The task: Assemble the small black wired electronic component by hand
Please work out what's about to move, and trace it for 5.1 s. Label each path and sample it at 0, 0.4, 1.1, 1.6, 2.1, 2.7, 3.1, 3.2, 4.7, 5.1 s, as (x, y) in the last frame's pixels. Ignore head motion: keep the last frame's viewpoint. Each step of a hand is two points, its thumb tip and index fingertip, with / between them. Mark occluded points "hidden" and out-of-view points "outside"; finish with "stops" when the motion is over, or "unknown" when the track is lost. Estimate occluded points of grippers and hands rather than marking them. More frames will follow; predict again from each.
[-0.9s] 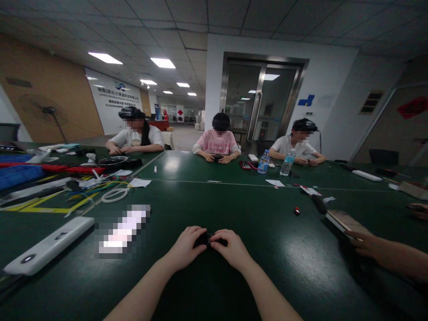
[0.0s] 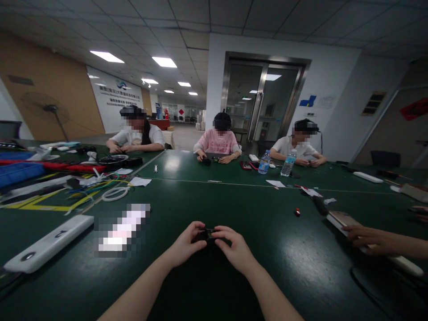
tiny dark electronic part: (211, 233) (211, 233) (212, 237) (213, 239) hidden hidden hidden (213, 239) (237, 224) (222, 232)
right hand: (217, 242)/(211, 236) (215, 242)/(211, 239) (215, 244)/(211, 233) (212, 248)/(211, 239) (214, 249)/(211, 241) (212, 249)/(209, 241) (212, 248)/(210, 241) (213, 245)/(212, 237) (232, 226)/(233, 219) (222, 237)/(221, 230)

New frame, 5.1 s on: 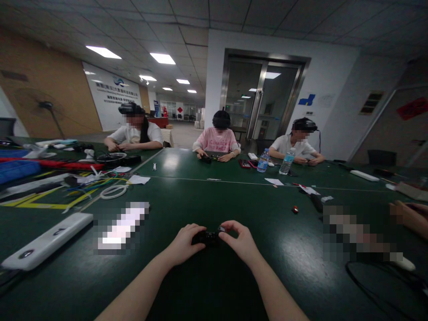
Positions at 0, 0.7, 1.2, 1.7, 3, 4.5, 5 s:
tiny dark electronic part: (221, 229) (215, 233) (210, 236) stops
right hand: (221, 234)/(220, 227) (211, 246)/(207, 238) (215, 245)/(211, 230) (215, 243)/(210, 236) (215, 239)/(214, 224) (214, 242)/(210, 234) (212, 244)/(209, 232)

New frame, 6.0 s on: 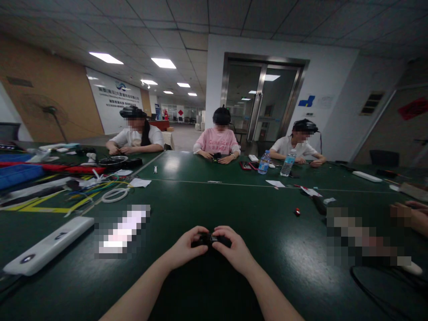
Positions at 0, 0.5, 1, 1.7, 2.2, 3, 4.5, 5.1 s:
tiny dark electronic part: (214, 238) (221, 232) (238, 223) (237, 224) (215, 237) (212, 241) stops
right hand: (214, 244)/(212, 238) (222, 236)/(220, 229) (235, 226)/(234, 218) (234, 227)/(233, 219) (215, 241)/(214, 235) (217, 249)/(212, 235) (214, 252)/(211, 242) (212, 251)/(210, 243)

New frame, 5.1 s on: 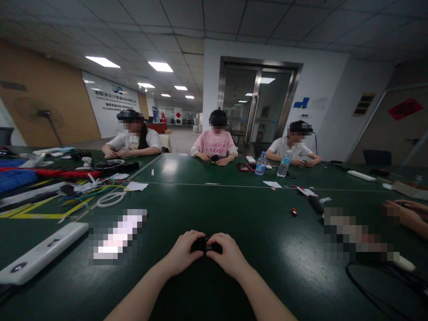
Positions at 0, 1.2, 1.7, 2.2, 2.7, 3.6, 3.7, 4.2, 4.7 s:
tiny dark electronic part: (209, 247) (228, 230) (236, 224) (220, 235) (216, 238) (208, 243) stops
right hand: (209, 254)/(207, 246) (226, 233)/(224, 224) (234, 227)/(232, 220) (218, 239)/(217, 232) (209, 254)/(206, 245) (213, 250)/(209, 241) stops

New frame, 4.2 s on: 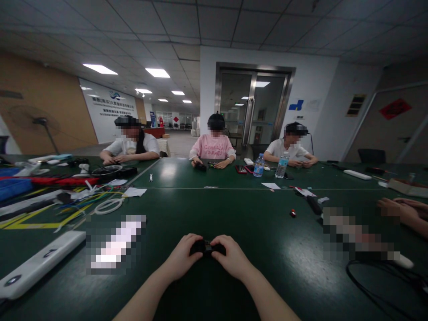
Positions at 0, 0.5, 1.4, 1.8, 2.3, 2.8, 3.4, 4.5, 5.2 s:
tiny dark electronic part: (208, 247) (208, 247) (209, 249) (211, 246) (223, 238) (234, 228) (236, 227) hidden (209, 247)
right hand: (214, 254)/(211, 246) (215, 254)/(210, 243) (210, 256)/(208, 248) (213, 252)/(210, 245) (221, 241)/(220, 236) (231, 231)/(230, 228) (234, 230)/(233, 223) (210, 255)/(205, 248) (214, 255)/(208, 245)

